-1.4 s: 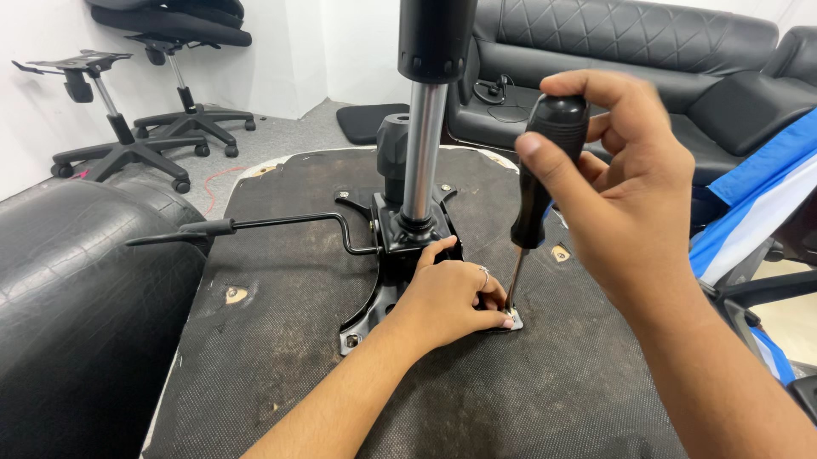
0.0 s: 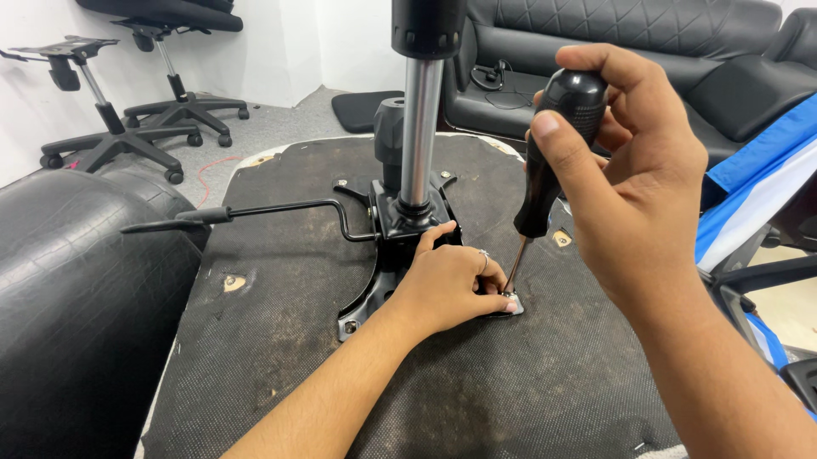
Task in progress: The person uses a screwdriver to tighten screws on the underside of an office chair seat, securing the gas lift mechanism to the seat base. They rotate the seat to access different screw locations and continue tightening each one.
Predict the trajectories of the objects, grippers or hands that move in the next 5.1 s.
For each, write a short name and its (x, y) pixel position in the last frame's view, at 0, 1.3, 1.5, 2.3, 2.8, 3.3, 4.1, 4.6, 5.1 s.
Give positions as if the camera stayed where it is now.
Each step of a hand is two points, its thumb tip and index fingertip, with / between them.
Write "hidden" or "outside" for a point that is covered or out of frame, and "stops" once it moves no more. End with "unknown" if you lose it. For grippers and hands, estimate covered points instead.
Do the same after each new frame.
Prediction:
left hand: (518, 312)/(498, 298) (515, 310)/(497, 298) (511, 311)/(497, 300) (505, 304)/(499, 297) (509, 305)/(503, 292) (514, 306)/(498, 295) (513, 297)/(504, 292) (519, 300)/(495, 298) (501, 304)/(497, 289)
right hand: (543, 121)/(568, 57) (539, 144)/(560, 87) (541, 139)/(568, 85) (571, 128)/(570, 68) (566, 126)/(578, 55) (539, 124)/(567, 63) (554, 133)/(562, 61) (538, 140)/(556, 62) (537, 126)/(562, 48)

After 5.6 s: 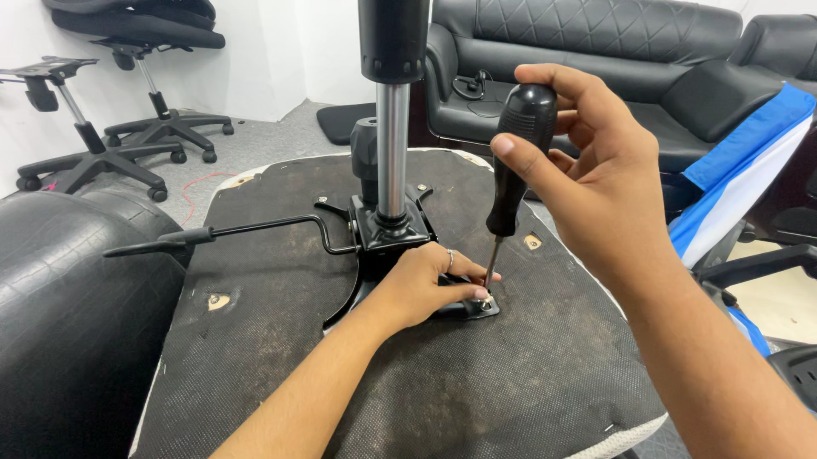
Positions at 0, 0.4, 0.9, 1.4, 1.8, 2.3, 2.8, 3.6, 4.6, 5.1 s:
left hand: (485, 297)/(488, 284) (489, 298)/(490, 283) (498, 287)/(490, 278) (498, 281)/(491, 273) (496, 282)/(490, 274) (498, 282)/(490, 274) (496, 275)/(495, 267) (495, 244)/(507, 239) (514, 233)/(527, 220) (514, 228)/(525, 215)
right hand: (501, 148)/(520, 76) (498, 145)/(519, 80) (506, 143)/(518, 81) (518, 131)/(518, 75) (536, 143)/(532, 72) (542, 138)/(533, 79) (546, 134)/(547, 74) (502, 156)/(516, 74) (498, 170)/(512, 94) (499, 164)/(522, 88)

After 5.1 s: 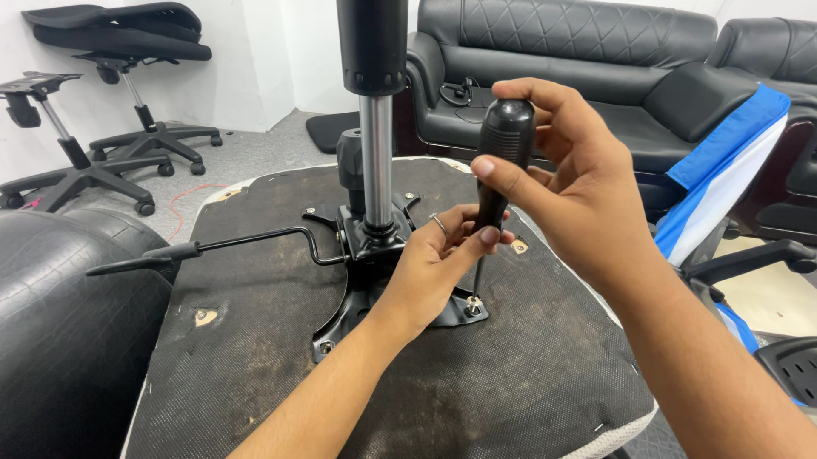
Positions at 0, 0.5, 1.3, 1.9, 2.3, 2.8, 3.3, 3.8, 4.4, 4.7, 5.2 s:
left hand: (498, 232)/(509, 218) (490, 234)/(505, 219) (499, 236)/(493, 217) (497, 241)/(485, 214) (478, 234)/(497, 226) (476, 237)/(491, 215) (484, 240)/(496, 211) (490, 242)/(490, 214) (496, 244)/(494, 212) (490, 240)/(496, 210) (494, 243)/(502, 222)
right hand: (480, 169)/(499, 94) (494, 155)/(500, 88) (506, 153)/(507, 82) (498, 158)/(499, 78) (473, 160)/(496, 89) (472, 165)/(489, 92) (504, 153)/(511, 87) (487, 157)/(506, 70) (496, 152)/(511, 71) (482, 150)/(508, 82) (485, 158)/(509, 73)

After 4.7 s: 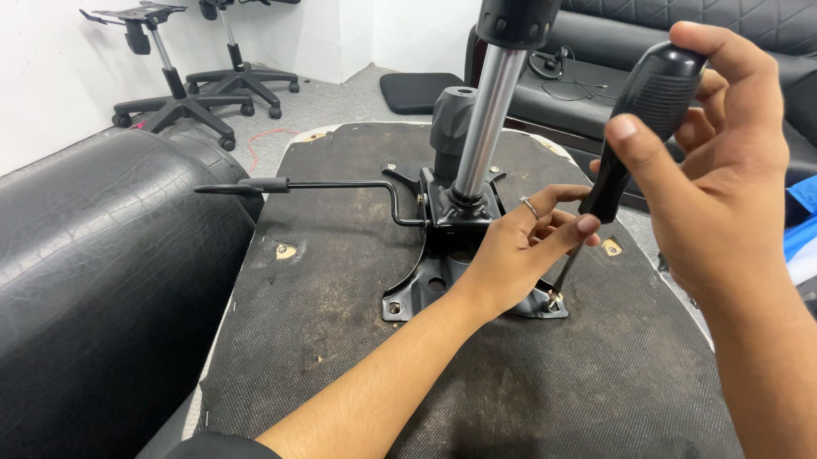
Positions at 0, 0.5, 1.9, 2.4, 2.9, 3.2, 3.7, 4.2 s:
black-handled screwdriver: (611, 173) (610, 171) (594, 172) (590, 172) (595, 165) (594, 171) (591, 191) (649, 185)
left hand: (593, 226)/(598, 197) (596, 230)/(603, 210) (603, 229)/(592, 198) (588, 215)/(594, 194) (586, 215)/(589, 183) (594, 227)/(583, 186) (572, 231)/(580, 211) (540, 295)/(564, 285)
right hand: (621, 123)/(679, 43) (622, 132)/(677, 35) (593, 148)/(650, 52) (577, 149)/(640, 38) (605, 143)/(664, 23) (583, 162)/(661, 26) (575, 184)/(628, 70) (642, 163)/(733, 69)

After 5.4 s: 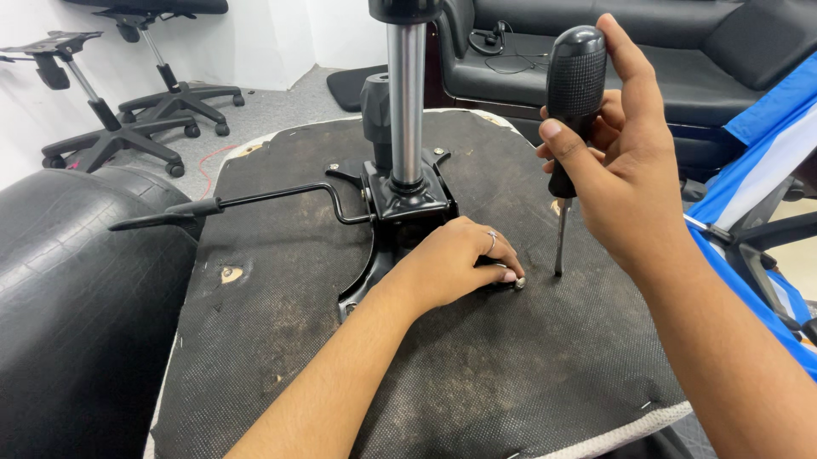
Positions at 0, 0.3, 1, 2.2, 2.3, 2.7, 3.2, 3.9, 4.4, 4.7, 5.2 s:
black-handled screwdriver: (568, 153) (571, 154) (498, 229) (271, 358) (273, 356) (275, 364) (363, 255) (561, 224) (587, 218) (618, 219) (636, 233)
metal screw: (520, 282) (520, 285) (445, 272) (189, 457) outside (192, 451) hidden hidden hidden hidden hidden
office chair seat with gas lift mechanism: (411, 261) (411, 261) (411, 261) (411, 261) (411, 261) (411, 261) (411, 261) (411, 261) (411, 261) (411, 261) (432, 261)
left hand: (515, 277)/(520, 274) (517, 288)/(514, 278) (438, 267)/(453, 261) (182, 451)/(181, 451) (182, 454)/(183, 455) (168, 407)/(169, 416) (255, 314)/(244, 329) (426, 257)/(393, 213) (391, 247)/(379, 198) (385, 248)/(374, 207) (273, 315)/(214, 282)
right hand: (547, 133)/(610, 36) (553, 134)/(617, 35) (474, 262)/(477, 217) (236, 406)/(231, 352) (242, 405)/(237, 350) (241, 414)/(232, 352) (327, 300)/(320, 241) (519, 243)/(529, 211) (552, 238)/(561, 210) (572, 232)/(579, 201) (583, 233)/(589, 203)

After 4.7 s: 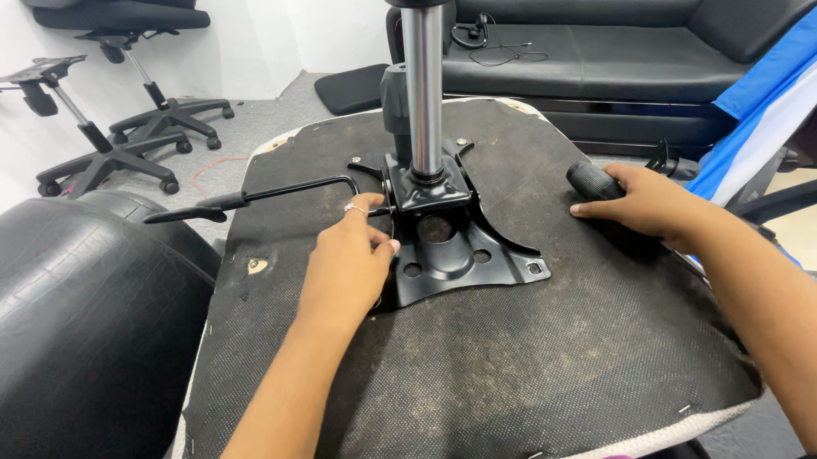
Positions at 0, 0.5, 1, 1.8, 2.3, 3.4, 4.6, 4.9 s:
black-handled screwdriver: (618, 198) (637, 210) (635, 241) (628, 272) (614, 329) (726, 266) (683, 254) (659, 165)
office chair seat with gas lift mechanism: (437, 249) (440, 250) (434, 257) (404, 237) (417, 242) (426, 249) (442, 256) (444, 248)
left hand: (391, 242)/(377, 202) (284, 317)/(222, 289) (267, 306)/(219, 271) (254, 179)/(240, 163) (407, 59)/(371, 53) (414, 88)/(398, 85) (456, 121)/(439, 121) (452, 117)/(434, 115)
right hand: (573, 214)/(578, 183) (585, 214)/(588, 184) (579, 235)/(588, 207) (569, 279)/(580, 245) (575, 354)/(585, 291) (654, 273)/(673, 243) (606, 266)/(635, 228) (587, 158)/(613, 122)

